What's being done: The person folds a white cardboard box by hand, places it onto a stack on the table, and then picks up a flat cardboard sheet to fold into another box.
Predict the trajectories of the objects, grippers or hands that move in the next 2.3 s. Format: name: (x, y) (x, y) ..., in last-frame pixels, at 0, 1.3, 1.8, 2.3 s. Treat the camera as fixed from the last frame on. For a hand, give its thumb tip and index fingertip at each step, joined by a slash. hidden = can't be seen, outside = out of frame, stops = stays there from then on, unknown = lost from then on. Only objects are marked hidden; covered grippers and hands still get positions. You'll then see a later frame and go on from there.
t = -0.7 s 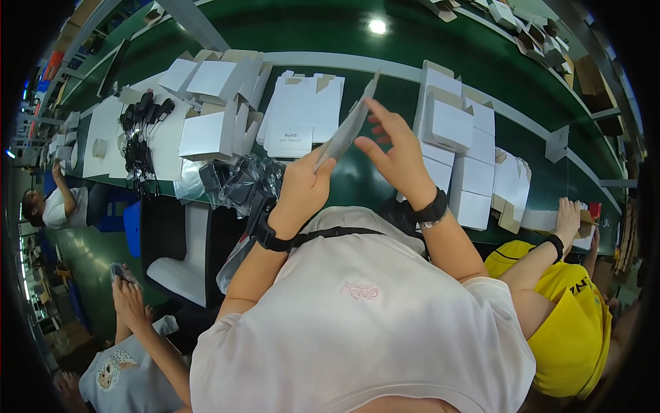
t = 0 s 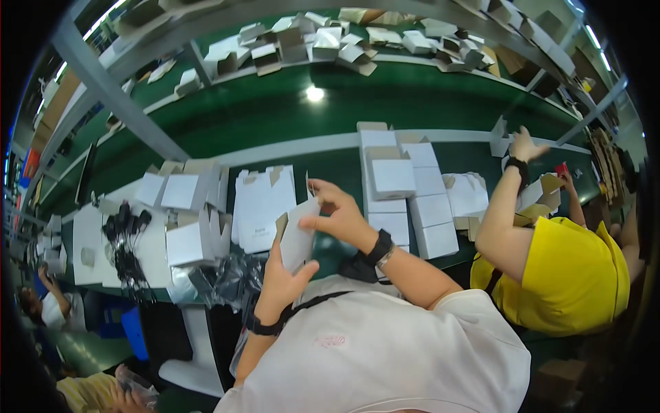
left hand: (311, 263)/(288, 229) (293, 249)/(257, 212) (290, 242)/(263, 206) (297, 263)/(266, 225)
right hand: (303, 227)/(312, 209) (318, 224)/(325, 176) (326, 216)/(321, 190) (330, 244)/(322, 202)

